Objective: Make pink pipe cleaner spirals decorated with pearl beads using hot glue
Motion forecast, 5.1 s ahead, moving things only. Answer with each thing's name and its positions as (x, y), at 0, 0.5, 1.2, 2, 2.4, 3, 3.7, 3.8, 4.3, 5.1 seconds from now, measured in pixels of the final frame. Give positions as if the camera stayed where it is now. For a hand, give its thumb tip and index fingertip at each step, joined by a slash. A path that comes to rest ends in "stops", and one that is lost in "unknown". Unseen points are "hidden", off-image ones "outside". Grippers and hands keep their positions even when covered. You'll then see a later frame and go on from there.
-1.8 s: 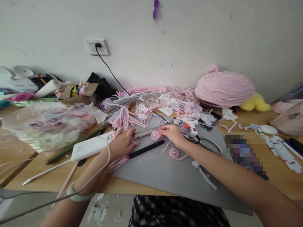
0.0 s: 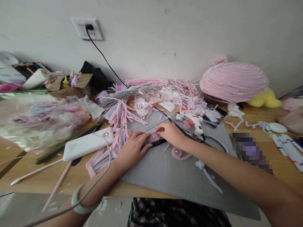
black marker with magenta ends: (156, 143) (156, 143) (156, 143) (156, 143) (152, 144) (152, 145) (149, 157) (149, 157) (156, 153) (156, 153)
left hand: (151, 145)/(152, 135) (151, 144)/(151, 136) (151, 141)/(151, 136) (150, 140)/(149, 132) (142, 139)/(154, 137) (143, 141)/(156, 141) (148, 140)/(153, 141) (148, 139)/(152, 141) (151, 142)/(154, 142) (150, 143)/(155, 144)
right hand: (158, 132)/(156, 132) (162, 144)/(160, 143) (160, 138)/(157, 140) (163, 140)/(159, 138) (165, 141)/(159, 139) (163, 144)/(158, 141) (170, 155)/(166, 155) (168, 156)/(165, 155) (161, 141)/(162, 143) (160, 137)/(161, 139)

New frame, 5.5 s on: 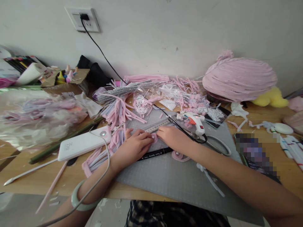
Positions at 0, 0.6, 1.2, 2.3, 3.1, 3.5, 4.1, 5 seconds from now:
pink pipe cleaner spiral with pearl: (154, 137) (154, 135) (154, 134) (153, 139) (172, 124) (174, 131) (172, 135) (173, 135)
left hand: (149, 144)/(155, 145) (152, 142)/(154, 144) (152, 142)/(155, 144) (146, 135)/(147, 137) (175, 123)/(174, 124) (175, 130)/(176, 131) (174, 132)/(173, 137) (176, 134)/(176, 138)
right hand: (159, 137)/(160, 139) (159, 138)/(158, 139) (158, 135)/(159, 139) (161, 135)/(161, 137) (186, 127)/(184, 120) (181, 133)/(179, 134) (178, 135)/(176, 136) (178, 137)/(178, 138)

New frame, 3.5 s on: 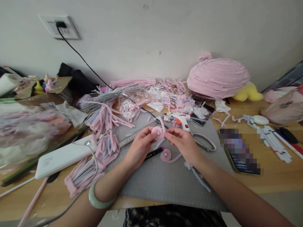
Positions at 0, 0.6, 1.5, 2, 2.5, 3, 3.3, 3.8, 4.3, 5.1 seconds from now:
pink pipe cleaner spiral with pearl: (158, 133) (157, 137) (158, 137) (158, 135) (158, 136) (159, 137) (162, 139) (160, 144) stops
left hand: (159, 132)/(160, 133) (158, 134)/(158, 139) (160, 136)/(160, 140) (158, 132)/(160, 136) (159, 134)/(160, 138) (163, 137)/(164, 138) (162, 136)/(164, 139) (154, 138)/(163, 134) (158, 141)/(160, 142) (155, 132)/(157, 141)
right hand: (165, 134)/(163, 135) (162, 136)/(161, 137) (162, 138)/(163, 139) (163, 135)/(163, 137) (165, 137)/(160, 138) (167, 137)/(162, 141) (167, 137)/(164, 140) (165, 142)/(163, 145) (164, 142)/(162, 146) (163, 139)/(162, 141)

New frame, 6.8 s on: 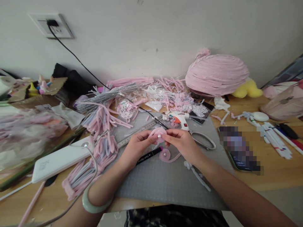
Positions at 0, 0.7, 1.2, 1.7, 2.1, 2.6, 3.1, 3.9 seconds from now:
left hand: (159, 136)/(160, 139) (157, 135)/(159, 141) (160, 138)/(161, 137) (159, 136)/(162, 134) (159, 138)/(163, 136) (153, 132)/(155, 140) (157, 136)/(157, 141) (157, 133)/(157, 134)
right hand: (162, 136)/(162, 140) (162, 134)/(162, 138) (163, 134)/(161, 138) (162, 135)/(162, 138) (160, 137)/(160, 141) (162, 134)/(161, 138) (166, 130)/(164, 131) (165, 131)/(162, 132)

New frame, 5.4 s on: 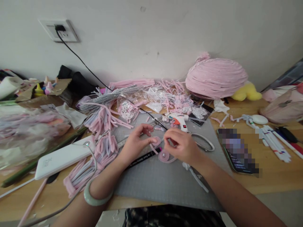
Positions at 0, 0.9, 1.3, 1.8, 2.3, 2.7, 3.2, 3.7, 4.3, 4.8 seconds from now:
left hand: (157, 137)/(151, 129) (161, 140)/(160, 136) (162, 141)/(162, 139) (149, 131)/(151, 131) (153, 155)/(156, 150) (162, 174)/(162, 159) (162, 173)/(164, 160) (163, 174)/(165, 160) (164, 173)/(166, 158) (161, 171)/(166, 159)
right hand: (168, 140)/(166, 143) (160, 144)/(157, 146) (161, 144)/(163, 149) (164, 144)/(169, 149) (177, 150)/(164, 149) (173, 158)/(164, 154) (174, 156)/(165, 151) (174, 163)/(172, 163) (175, 160)/(169, 161) (173, 155)/(168, 153)

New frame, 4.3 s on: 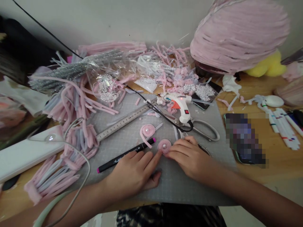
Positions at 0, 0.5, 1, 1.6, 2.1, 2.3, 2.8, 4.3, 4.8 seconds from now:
pink pipe cleaner spiral with pearl: (164, 146) (164, 147) (165, 146) (166, 148) (167, 147) (165, 147) (163, 149) (160, 150) (154, 144)
left hand: (159, 171)/(162, 153) (155, 167)/(162, 153) (154, 166)/(162, 154) (154, 166)/(161, 156) (154, 168)/(164, 155) (153, 169)/(161, 155) (154, 157)/(156, 151) (158, 149)/(154, 152) (154, 144)/(148, 148)
right hand: (173, 157)/(165, 156) (170, 151)/(165, 146) (169, 152)/(165, 146) (168, 143)/(161, 143) (168, 142)/(162, 144) (165, 148)/(163, 146) (164, 150)/(163, 146) (158, 147)/(158, 147) (156, 154)/(155, 150)

